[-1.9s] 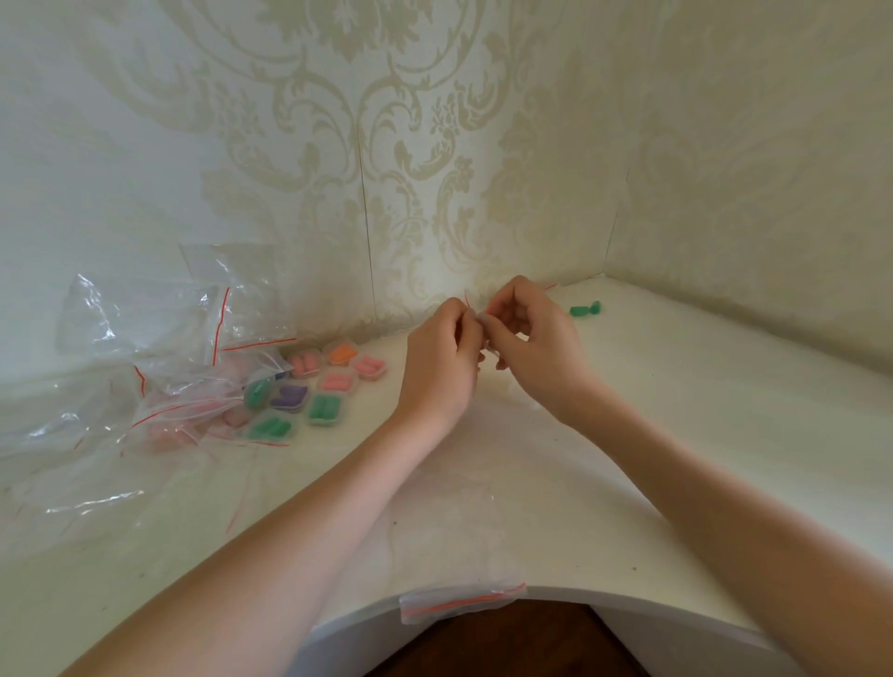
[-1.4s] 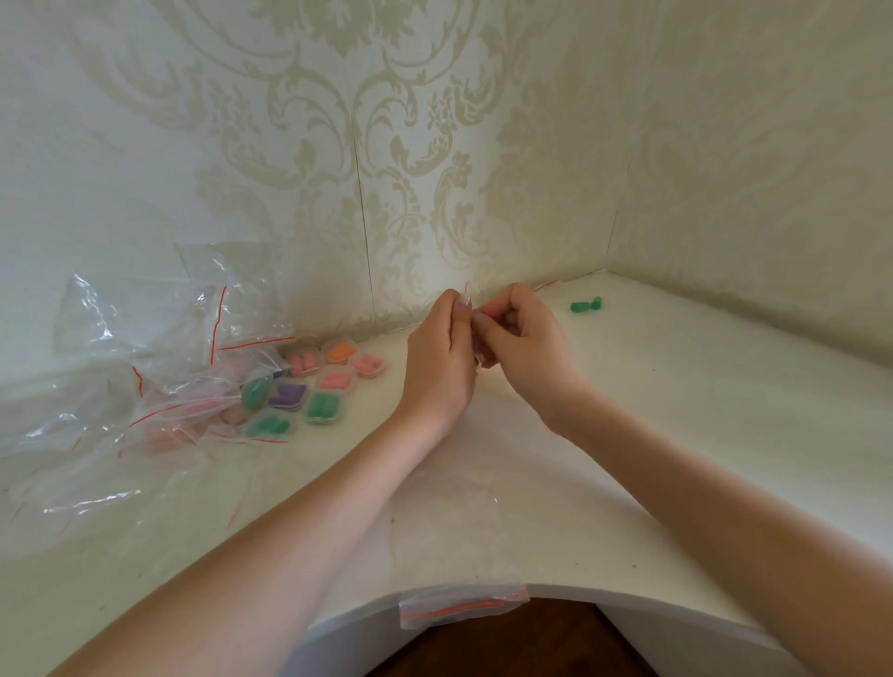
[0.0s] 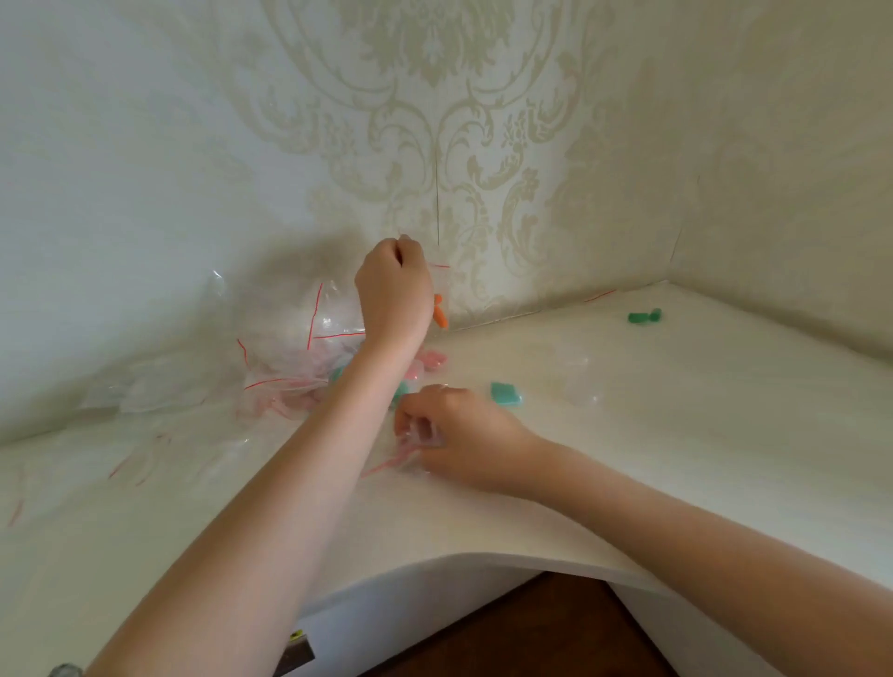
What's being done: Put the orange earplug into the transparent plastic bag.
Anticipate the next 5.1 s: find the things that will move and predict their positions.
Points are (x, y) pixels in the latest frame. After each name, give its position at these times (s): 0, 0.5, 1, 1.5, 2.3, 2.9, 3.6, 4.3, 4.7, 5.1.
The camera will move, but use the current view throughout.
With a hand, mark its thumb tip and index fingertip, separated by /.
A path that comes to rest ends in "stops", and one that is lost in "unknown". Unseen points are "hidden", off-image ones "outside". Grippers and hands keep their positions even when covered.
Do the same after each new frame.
small clear zip bag: (434, 286) (468, 286) (531, 312) (554, 319) (553, 319) (551, 322) (545, 317) (527, 327) (529, 327) (491, 328)
orange earplug: (438, 302) hidden hidden hidden (531, 313) (524, 319) (540, 306) (524, 323) (531, 322) (527, 310)
orange earplug: (441, 318) hidden hidden hidden hidden (537, 333) (541, 320) (521, 335) (529, 332) (517, 316)
large clear zip bag: (402, 449) (293, 463) stops
left hand: (398, 234)/(419, 269) (436, 225)/(444, 273) (515, 289)/(505, 326) (546, 295)/(534, 317) (520, 308)/(522, 311) (510, 306)/(509, 313) (477, 295)/(475, 296) (498, 315)/(513, 329) (509, 312)/(521, 327) (461, 310)/(474, 319)
right hand: (416, 446)/(400, 432) (434, 393)/(416, 382) (539, 306)/(550, 294) (579, 314)/(541, 281) (538, 310)/(522, 287) (539, 316)/(535, 320) (551, 316)/(531, 308) (536, 324)/(528, 332) (544, 323)/(539, 318) (530, 315)/(528, 315)

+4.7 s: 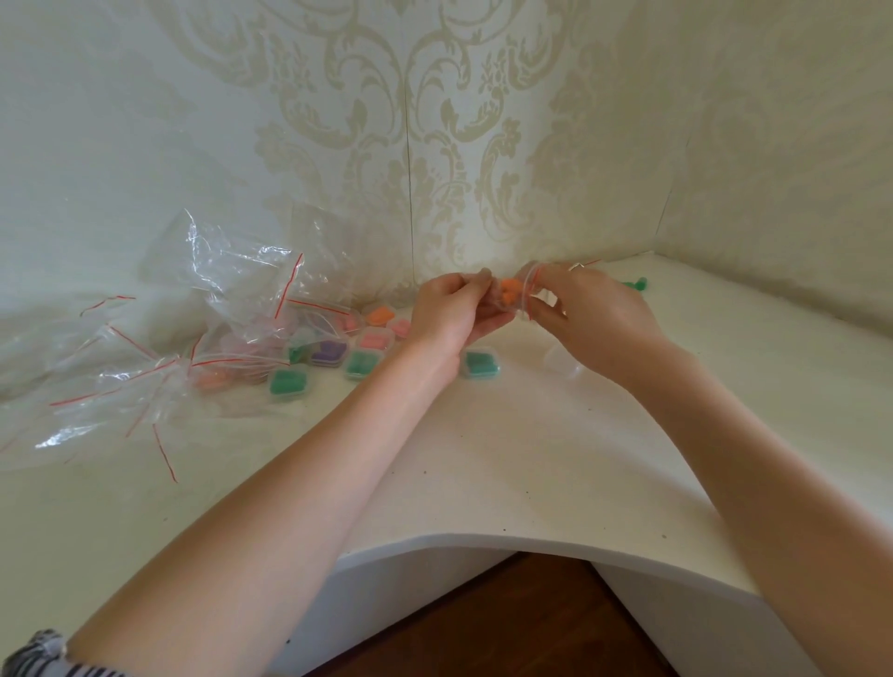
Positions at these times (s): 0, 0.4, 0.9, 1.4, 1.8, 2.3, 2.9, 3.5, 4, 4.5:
small clear zip bag: (507, 288) (464, 292) (440, 308) (405, 331) stops
orange earplug: (509, 286) (505, 269) (544, 256) (540, 264) (518, 283) (601, 251) hidden hidden hidden hidden
orange earplug: (508, 297) (494, 276) (531, 263) (528, 273) (554, 271) (584, 270) hidden hidden hidden hidden
small clear plastic case: (562, 362) (562, 362) (562, 362) (562, 362) (562, 362) (567, 363) (515, 292) (521, 290) (517, 289) (521, 277)
left hand: (485, 275)/(499, 292) (434, 274)/(448, 283) (266, 262)/(268, 183) (530, 288)/(532, 243) (521, 285)/(521, 283) (570, 370)/(561, 303) (516, 313)/(522, 270) (531, 312)/(511, 285) (517, 313)/(511, 279) (521, 254)/(528, 293)
right hand: (524, 286)/(519, 282) (507, 273)/(506, 276) (538, 257)/(548, 274) (537, 268)/(538, 289) (526, 263)/(517, 293) (588, 256)/(575, 243) (528, 266)/(529, 303) (512, 278)/(535, 295) (499, 287)/(534, 296) (519, 273)/(531, 280)

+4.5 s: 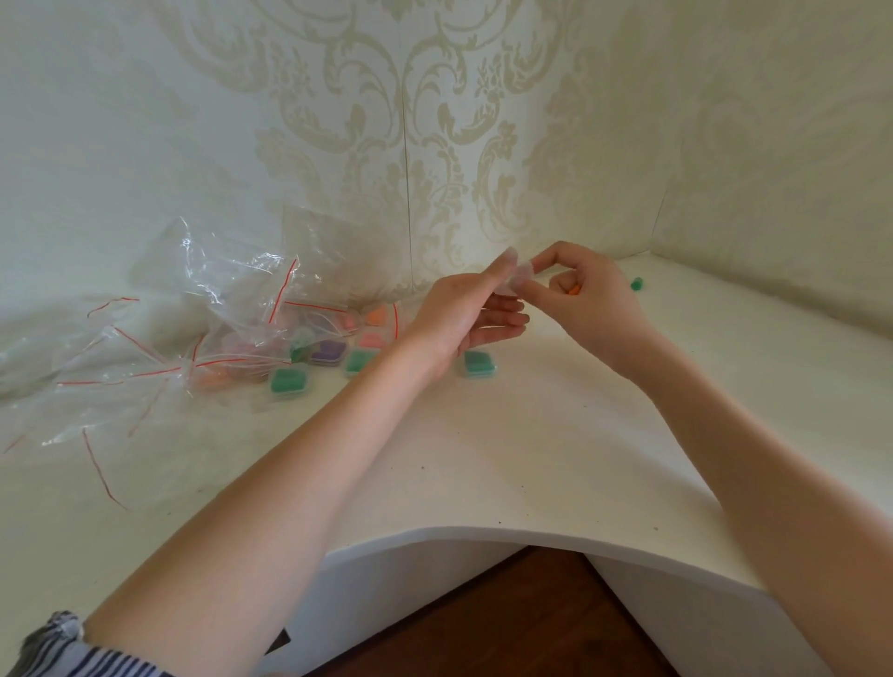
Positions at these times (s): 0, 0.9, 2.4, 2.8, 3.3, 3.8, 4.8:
orange earplug: hidden hidden (544, 290) (530, 291) (530, 277) (500, 291) (521, 293)
small clear plastic case: (516, 276) (499, 291) (506, 300) (524, 303) (533, 296) (509, 296) (529, 300)
left hand: (517, 255)/(524, 293) (508, 260)/(518, 293) (511, 259)/(516, 290) (523, 268)/(520, 289) (535, 284)/(546, 294) (502, 287)/(516, 293) (533, 288)/(546, 296)
right hand: (515, 273)/(527, 280) (508, 294)/(499, 269) (531, 257)/(535, 278) (529, 259)/(534, 273) (537, 248)/(533, 279) (562, 251)/(558, 234) (535, 261)/(536, 279)

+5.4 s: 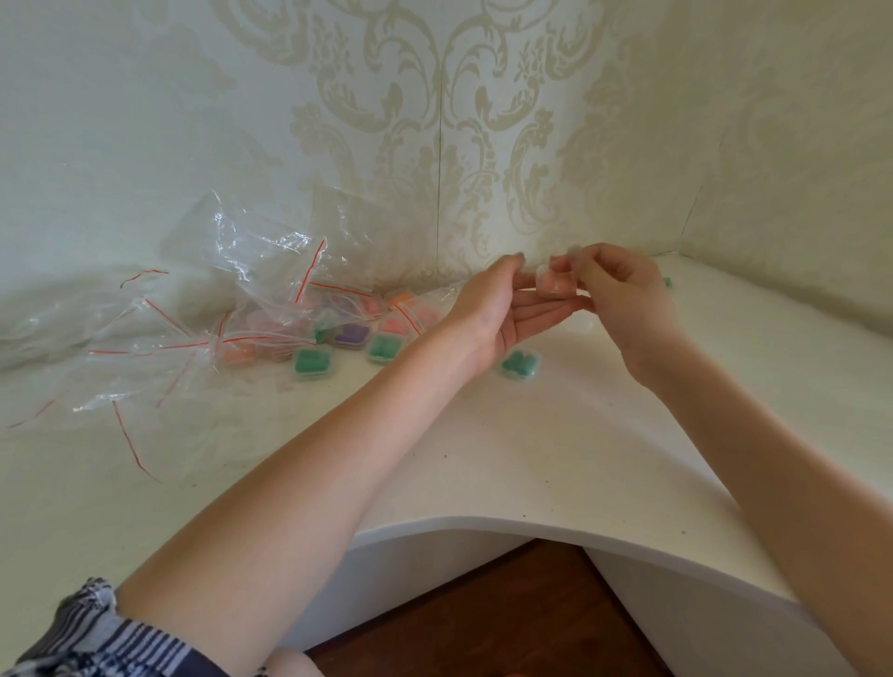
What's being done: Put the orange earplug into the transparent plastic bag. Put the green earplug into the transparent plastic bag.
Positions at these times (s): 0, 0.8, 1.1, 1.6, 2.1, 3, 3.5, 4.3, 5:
orange earplug: (548, 282) hidden hidden (398, 301) stops
orange earplug: (562, 285) hidden hidden (398, 308) stops
small clear plastic case: (554, 282) hidden hidden (398, 302) stops
small clear plastic case: (585, 322) (585, 322) (585, 322) (559, 279) (549, 295) (565, 328) (565, 328) hidden hidden
small clear zip bag: hidden hidden hidden hidden (645, 275) (649, 280) (651, 281) (559, 282) (593, 248)
green earplug: hidden hidden hidden hidden (651, 285) hidden hidden (541, 326) (611, 248)
green earplug: (667, 282) (667, 282) (667, 282) (667, 282) (667, 282) hidden hidden (523, 313) (599, 232)
left hand: (529, 265)/(561, 284) (407, 261)/(398, 259) (378, 260)/(399, 245) (538, 269)/(536, 273) (501, 263)/(510, 261) (439, 260)/(436, 233) (492, 297)/(507, 282) (552, 278)/(545, 277) (566, 244)/(542, 256)
right hand: (572, 247)/(556, 263) (601, 271)/(590, 255) (648, 290)/(618, 270) (545, 293)/(549, 244) (566, 308)/(540, 279) (625, 285)/(601, 268) (650, 285)/(649, 289) (599, 256)/(571, 284) (602, 259)/(609, 268)

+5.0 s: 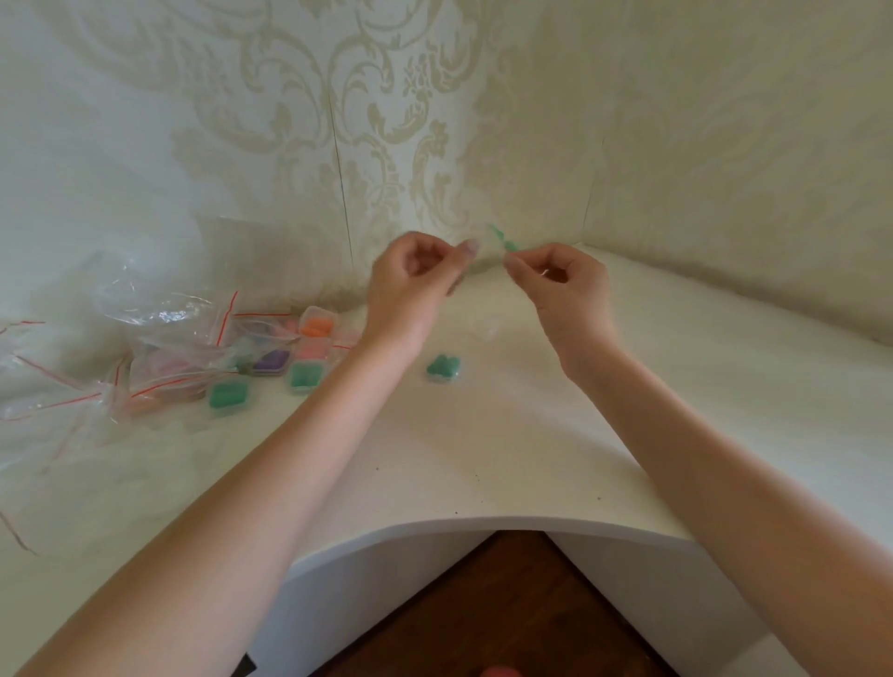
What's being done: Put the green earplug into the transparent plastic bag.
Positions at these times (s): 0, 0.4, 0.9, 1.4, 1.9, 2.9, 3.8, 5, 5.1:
small clear zip bag: (493, 248) (466, 292) (477, 286) (483, 279) (508, 281) (482, 292) (481, 297) (491, 296) (493, 298)
green earplug: (509, 247) (457, 325) hidden hidden hidden (463, 302) (469, 306) (486, 313) (488, 317)
green earplug: (498, 233) hidden hidden hidden hidden (456, 290) (460, 295) (485, 297) (485, 300)
left hand: (470, 247)/(450, 260) (461, 266)/(465, 287) (469, 278)/(468, 308) (479, 277)/(466, 301) (489, 265)/(482, 289) (455, 273)/(453, 278) (450, 283)/(443, 282) (471, 285)/(465, 278) (473, 286)/(469, 281)
right hand: (506, 258)/(512, 266) (469, 280)/(487, 298) (492, 290)/(499, 307) (505, 296)/(483, 304) (507, 294)/(483, 271) (468, 300)/(454, 280) (473, 315)/(465, 291) (489, 275)/(463, 307) (487, 289)/(462, 305)

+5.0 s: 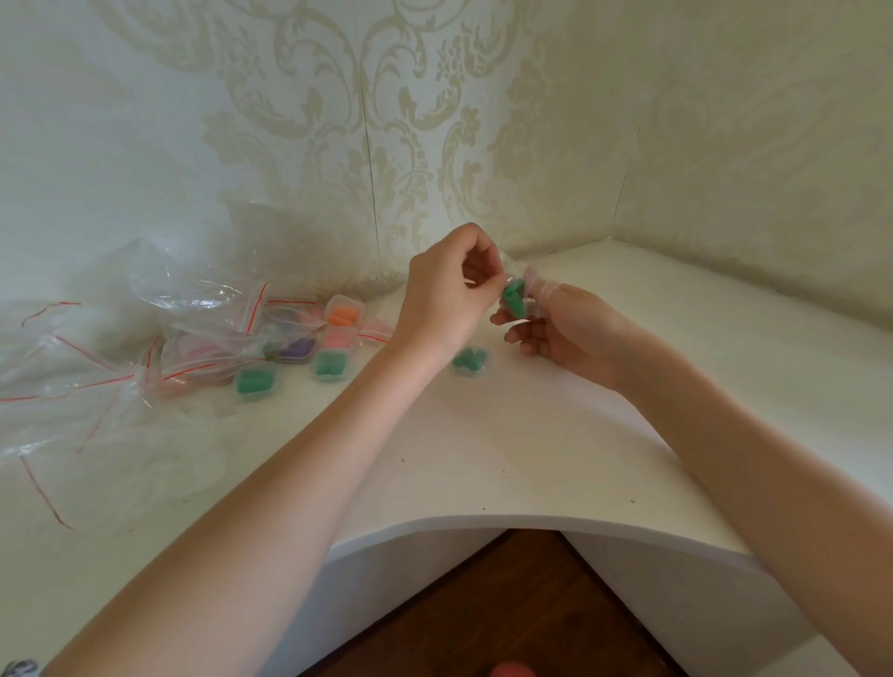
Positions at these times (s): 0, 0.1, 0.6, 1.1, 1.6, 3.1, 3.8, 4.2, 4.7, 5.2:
small clear zip bag: (522, 289) (524, 291) (512, 274) (521, 273) (521, 276) (518, 277) (501, 273) stops
green earplug: (516, 307) (518, 311) (503, 288) (512, 283) (508, 290) (511, 292) (505, 279) (524, 287) (516, 295) (521, 284)
green earplug: (513, 290) (514, 294) (500, 269) (503, 264) (507, 267) (498, 275) (495, 273) (503, 280) (501, 280) (497, 270)
left hand: (501, 277)/(496, 270) (503, 279)/(500, 273) (464, 243)/(454, 239) (489, 284)/(489, 281) (475, 282)/(482, 278) (458, 276)/(469, 292) (463, 273)/(465, 279) (469, 279)/(472, 283) (452, 284)/(463, 282) (466, 276)/(465, 279)
right hand: (519, 268)/(491, 300) (516, 282)/(490, 298) (510, 283)/(506, 278) (522, 262)/(496, 278) (511, 286)/(509, 279) (515, 275)/(509, 282) (511, 280)/(509, 266) (510, 290)/(517, 287) (520, 288)/(523, 295) (520, 282)/(502, 252)

